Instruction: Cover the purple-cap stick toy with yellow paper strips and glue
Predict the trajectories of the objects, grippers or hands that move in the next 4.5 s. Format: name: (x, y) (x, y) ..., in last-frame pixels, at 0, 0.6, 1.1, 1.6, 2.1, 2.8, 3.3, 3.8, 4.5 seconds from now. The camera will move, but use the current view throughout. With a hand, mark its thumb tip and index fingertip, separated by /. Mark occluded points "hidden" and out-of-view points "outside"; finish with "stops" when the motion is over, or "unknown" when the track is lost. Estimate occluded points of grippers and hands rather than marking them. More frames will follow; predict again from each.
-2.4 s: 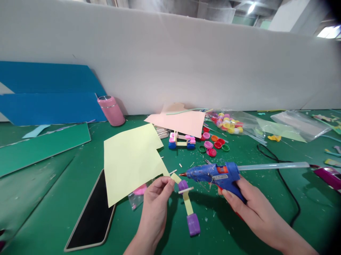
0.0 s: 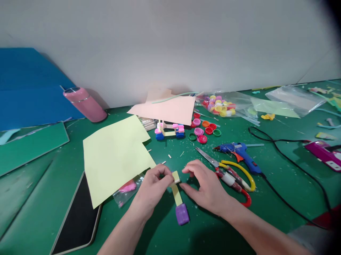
right hand: (185, 184)/(182, 175) (182, 188)/(182, 190) (178, 183)/(182, 188) (179, 184)/(182, 188) (179, 185)/(182, 187) (181, 184)/(184, 188) stops

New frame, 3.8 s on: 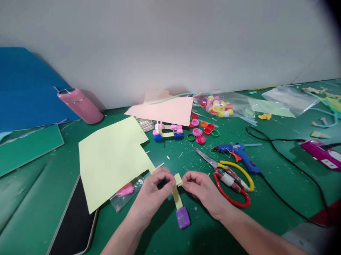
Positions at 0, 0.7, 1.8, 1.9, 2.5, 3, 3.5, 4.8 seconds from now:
left hand: (176, 180)/(175, 188) (175, 180)/(175, 188) (175, 180)/(174, 188) (175, 180)/(174, 188) (176, 179)/(173, 189) (176, 180)/(175, 188) (176, 181)/(176, 188) (180, 182)/(184, 182)
right hand: (182, 185)/(185, 188) (180, 185)/(185, 189) (176, 188)/(182, 188) (176, 187)/(182, 187) (177, 190)/(180, 187) (178, 186)/(181, 185) (177, 187)/(179, 183) (186, 181)/(180, 181)

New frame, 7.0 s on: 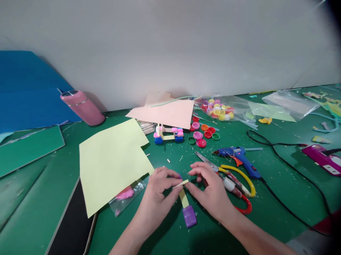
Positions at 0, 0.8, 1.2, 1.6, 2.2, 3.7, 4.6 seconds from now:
left hand: (181, 185)/(188, 187) (182, 184)/(188, 185) (180, 184)/(186, 185) (180, 184)/(186, 187) (182, 184)/(188, 186) (169, 200)/(169, 186) (148, 190)/(145, 177)
right hand: (188, 183)/(190, 177) (188, 174)/(185, 170) (185, 176)/(186, 167) (187, 178)/(189, 164) (188, 178)/(189, 161) (187, 177)/(189, 161) (198, 172)/(196, 159)

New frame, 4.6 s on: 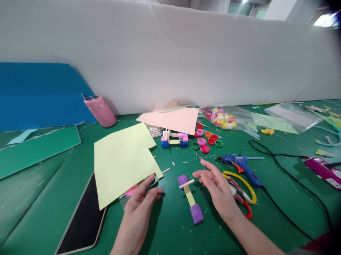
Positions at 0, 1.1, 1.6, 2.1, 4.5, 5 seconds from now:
large yellow paper sheet: (124, 161) hidden (117, 195) (116, 196) (115, 176) (117, 174)
red and yellow scissors: (233, 188) (233, 188) (233, 188) (233, 188) (188, 228) (186, 227)
right hand: (202, 173)/(200, 162) (168, 236)/(170, 222) (141, 217)/(138, 204) (168, 241)/(164, 214) outside/(183, 235) unknown

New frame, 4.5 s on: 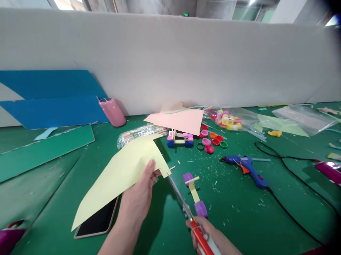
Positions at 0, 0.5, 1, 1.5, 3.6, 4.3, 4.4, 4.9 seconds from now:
large yellow paper sheet: (127, 169) (125, 167) (127, 166) (127, 165) (118, 174) (123, 172) (124, 171) (128, 156)
red and yellow scissors: (192, 220) (191, 219) (190, 218) (189, 218) (168, 232) (169, 226) (169, 226) (175, 216)
left hand: (153, 159)/(153, 154) (155, 160)/(150, 153) (153, 159)/(146, 153) (152, 161)/(145, 154) (135, 189)/(149, 180) (139, 185)/(149, 182) (140, 183)/(149, 181) (140, 163)/(142, 155)

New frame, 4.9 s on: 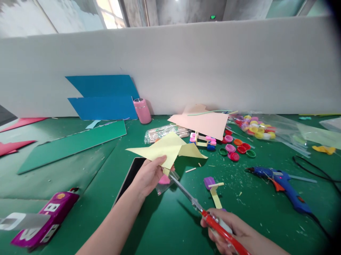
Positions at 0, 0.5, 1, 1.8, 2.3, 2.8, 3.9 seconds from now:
large yellow paper sheet: (166, 149) (175, 154) (179, 160) (164, 146) (167, 141) hidden (175, 139)
red and yellow scissors: (203, 212) (224, 182) (222, 171) (254, 181) (254, 181) (258, 180) (249, 192)
small yellow paper square: (166, 172) (188, 180) (204, 184) (232, 194) (234, 194) (236, 194) (223, 208)
left hand: (169, 158)/(170, 151) (187, 161)/(186, 160) (195, 159)/(185, 147) (179, 157)/(180, 157) (172, 153)/(175, 154) unknown
right hand: (214, 233)/(207, 227) (203, 192)/(206, 183) (203, 179)/(211, 170) (235, 191)/(236, 178) (236, 189)/(237, 178) (239, 188)/(239, 177) (231, 202)/(229, 190)

